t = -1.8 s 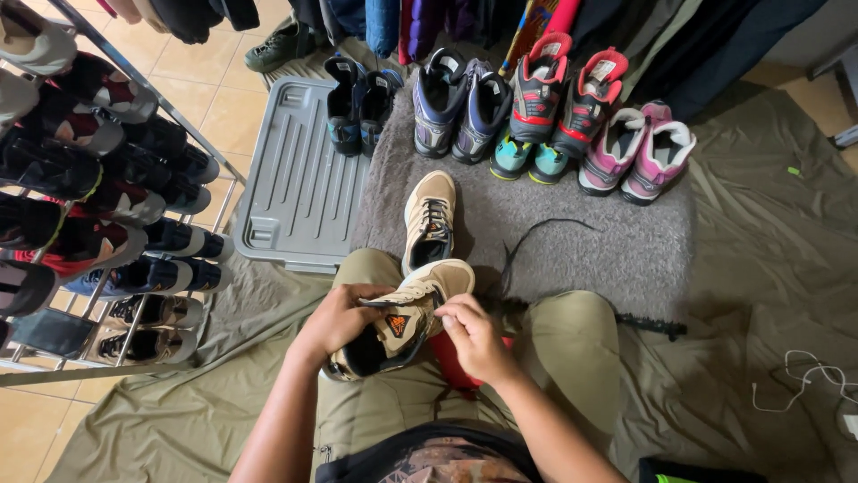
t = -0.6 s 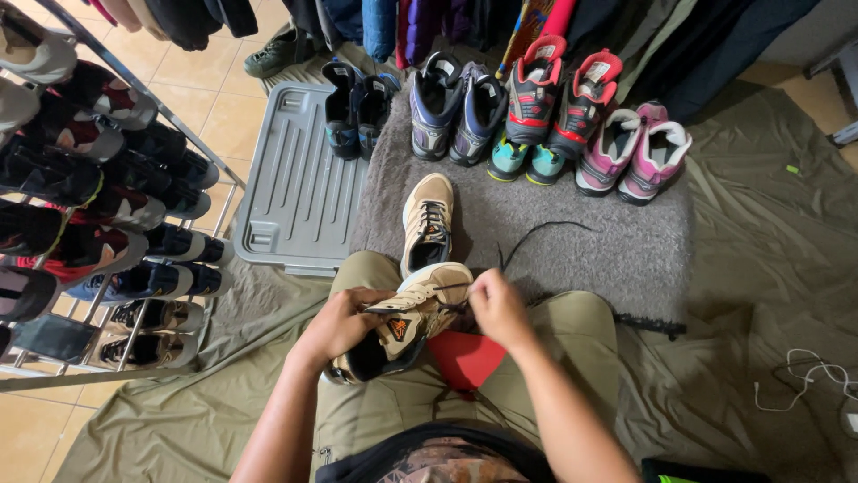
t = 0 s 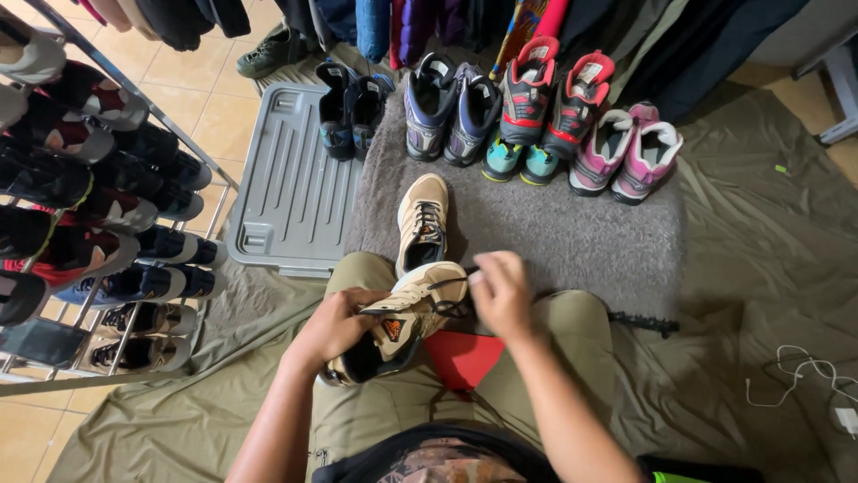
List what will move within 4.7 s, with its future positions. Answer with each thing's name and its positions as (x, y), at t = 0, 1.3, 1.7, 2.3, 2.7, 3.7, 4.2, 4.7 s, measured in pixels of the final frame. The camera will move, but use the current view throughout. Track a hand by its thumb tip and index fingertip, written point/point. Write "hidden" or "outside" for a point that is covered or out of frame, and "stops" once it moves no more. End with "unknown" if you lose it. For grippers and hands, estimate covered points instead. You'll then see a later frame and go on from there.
black shoelace: (463, 284) (485, 280) (466, 284) (488, 278) (465, 285) (458, 295) (504, 286) (471, 296)
left hand: (379, 326)/(394, 298) (388, 334)/(401, 306) (388, 330)/(400, 304) (388, 330)/(400, 304) (395, 332)/(406, 304) (378, 324)/(389, 302) (366, 319)/(379, 294) (367, 315)/(378, 293)
right hand: (477, 275)/(475, 260) (436, 292)/(437, 289) (498, 267)/(497, 271) (441, 293)/(440, 292) (466, 279)/(466, 284) (439, 313)/(440, 314) (555, 266)/(556, 263) (443, 307)/(436, 299)

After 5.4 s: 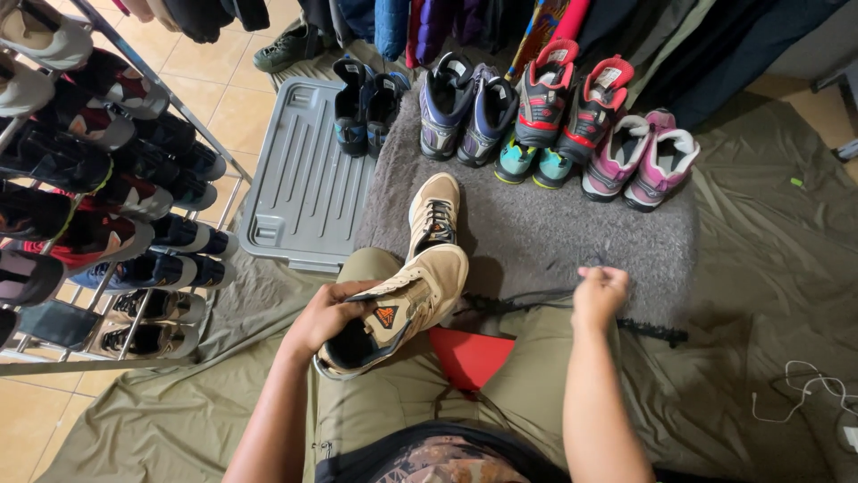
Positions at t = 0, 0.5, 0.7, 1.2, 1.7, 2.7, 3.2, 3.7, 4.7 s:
beige sneaker: (395, 309) (495, 271) (519, 237) (508, 239) stops
black shoelace: (543, 297) hidden hidden hidden (496, 288) (471, 285) (480, 322) (515, 341) (484, 336)
left hand: (373, 312)/(383, 289) (451, 285)/(460, 263) (491, 246)/(493, 232) (494, 306)/(492, 299) (463, 275)/(487, 278) (445, 262)/(466, 277) (437, 262)/(527, 300) (489, 343)/(496, 339) (443, 354)/(459, 343)
right hand: (596, 271)/(599, 266) (493, 317)/(493, 319) (478, 356)/(476, 358) (489, 343)/(483, 339) (523, 288)/(513, 281) (479, 318)/(473, 309) (519, 336)/(508, 323) (548, 353)/(537, 342) (511, 343)/(502, 330)

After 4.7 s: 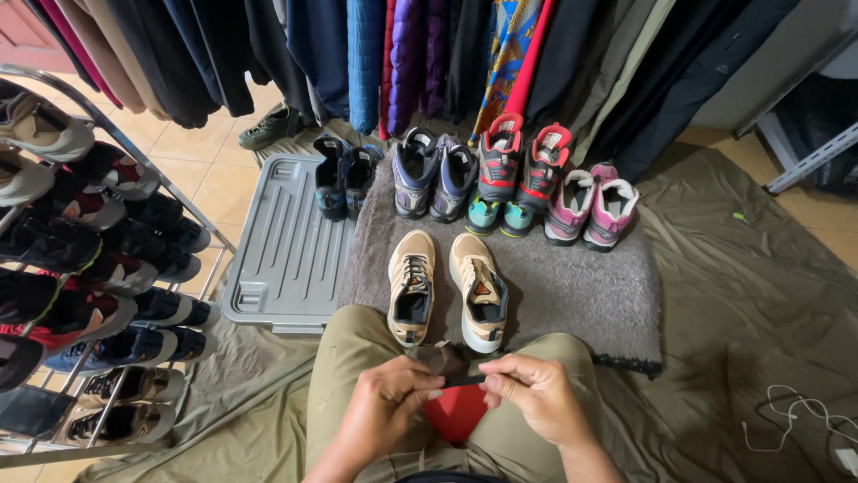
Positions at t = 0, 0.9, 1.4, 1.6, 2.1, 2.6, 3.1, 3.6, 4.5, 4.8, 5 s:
black shoelace: (464, 380) (483, 383) (494, 390) (499, 385) (501, 384) (479, 383) (457, 382) (426, 440) (473, 389) (479, 390) (486, 405)
left hand: (425, 400)/(439, 388) (460, 374)/(459, 386) (470, 407)/(469, 395) (468, 395)/(473, 389) (470, 387)/(476, 380) (504, 437)/(512, 440) (421, 391)/(434, 385) (399, 362)/(464, 348) (452, 396)/(458, 384) (453, 399)/(458, 391) (464, 417)/(466, 412)
right hand: (491, 385)/(482, 373) (513, 392)/(508, 383) (526, 395)/(521, 387) (528, 393)/(526, 384) (533, 395)/(531, 387) (532, 452)/(467, 371) (487, 387)/(467, 381) (460, 444)/(450, 432) (501, 400)/(491, 388) (508, 403)/(500, 390) (509, 423)/(496, 393)

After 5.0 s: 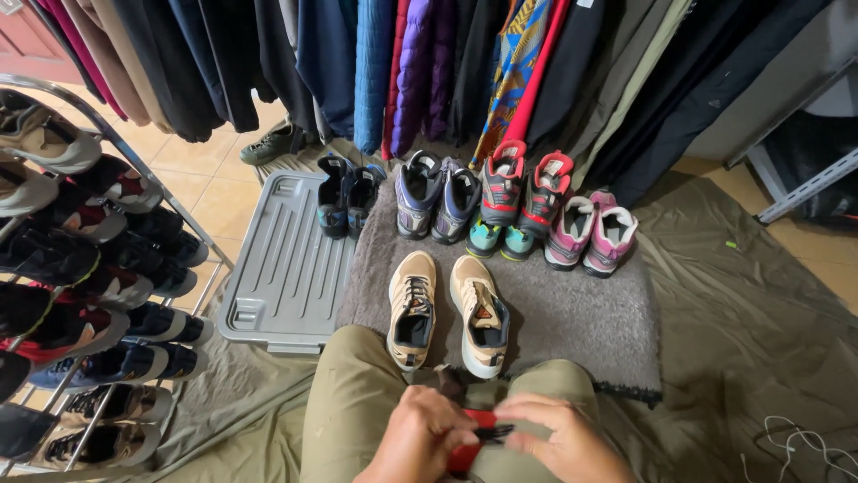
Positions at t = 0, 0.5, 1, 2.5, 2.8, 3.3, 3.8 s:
black shoelace: (489, 431) (474, 425) (459, 420) (477, 392) (465, 370) (437, 332) (498, 392)
left hand: (467, 443)/(469, 438) (462, 446)/(479, 427) (438, 433)/(439, 419) (466, 401)/(454, 402) (448, 382)/(449, 363) (397, 333)/(418, 336) (486, 390)/(498, 418)
right hand: (512, 449)/(498, 419) (465, 459)/(449, 402) (479, 423)/(463, 418) (487, 380)/(486, 377) (478, 389)/(466, 378) (585, 414)/(566, 397) (510, 411)/(485, 344)

